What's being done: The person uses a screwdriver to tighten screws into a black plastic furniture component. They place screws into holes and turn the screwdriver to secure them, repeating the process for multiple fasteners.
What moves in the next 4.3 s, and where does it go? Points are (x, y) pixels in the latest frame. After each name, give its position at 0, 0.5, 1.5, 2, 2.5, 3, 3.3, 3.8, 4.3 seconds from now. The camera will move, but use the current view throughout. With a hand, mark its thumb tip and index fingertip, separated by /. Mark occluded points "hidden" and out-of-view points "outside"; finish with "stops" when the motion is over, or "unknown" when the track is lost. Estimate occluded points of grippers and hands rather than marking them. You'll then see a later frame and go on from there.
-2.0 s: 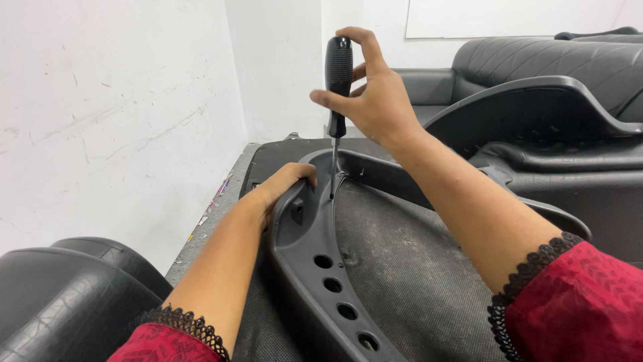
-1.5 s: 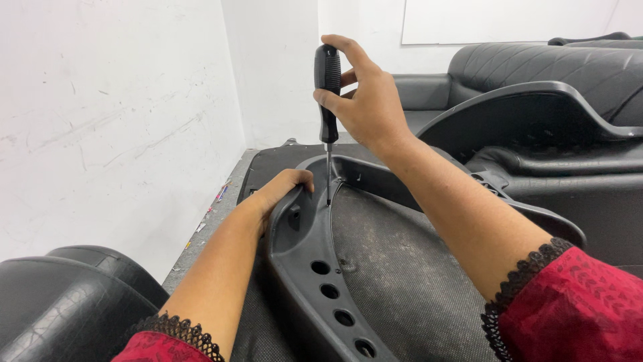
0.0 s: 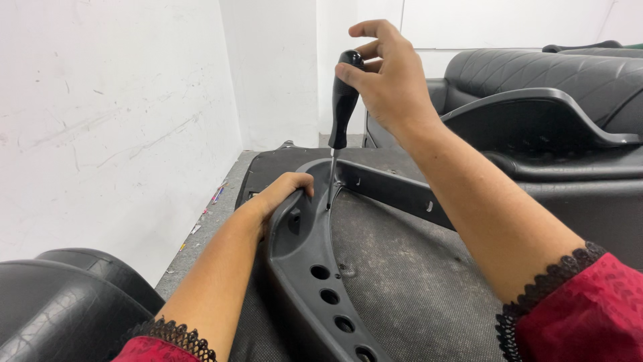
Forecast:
right hand: (342, 70)/(354, 35) (330, 82)/(350, 48) (334, 72)/(342, 41) (328, 69)/(336, 41) (320, 86)/(340, 47) (323, 84)/(333, 44) (320, 67)/(331, 45) (318, 68)/(333, 48) (331, 60)/(327, 41)

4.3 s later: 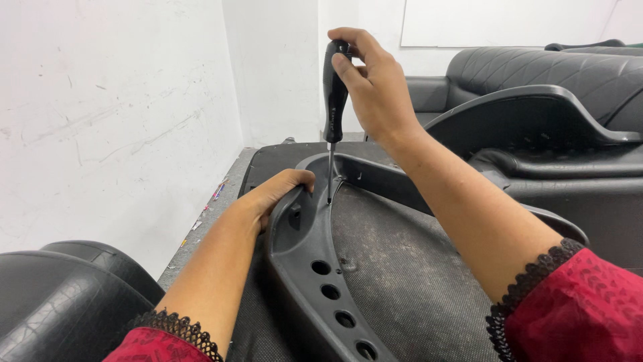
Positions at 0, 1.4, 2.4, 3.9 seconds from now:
black-handled screwdriver: (335, 110) (339, 111) (338, 111) (349, 114)
right hand: (333, 55)/(329, 36) (319, 62)/(335, 47) (341, 55)/(341, 36) (335, 56)/(349, 48)

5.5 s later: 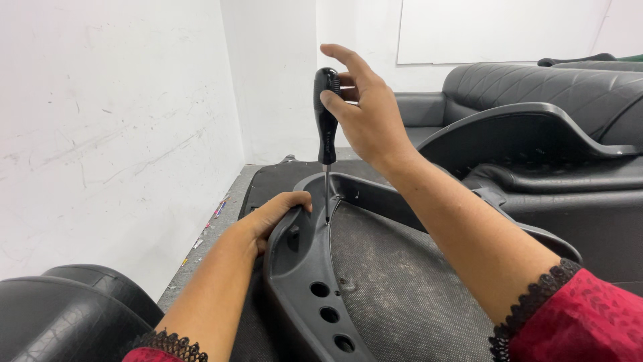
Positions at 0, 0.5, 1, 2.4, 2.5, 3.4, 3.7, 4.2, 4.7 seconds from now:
right hand: (325, 95)/(324, 54) (331, 88)/(332, 66) (315, 106)/(327, 72) (333, 89)/(328, 63) (330, 90)/(323, 72) (326, 96)/(329, 73) (329, 92)/(328, 69) (332, 101)/(328, 70) (334, 94)/(332, 64)

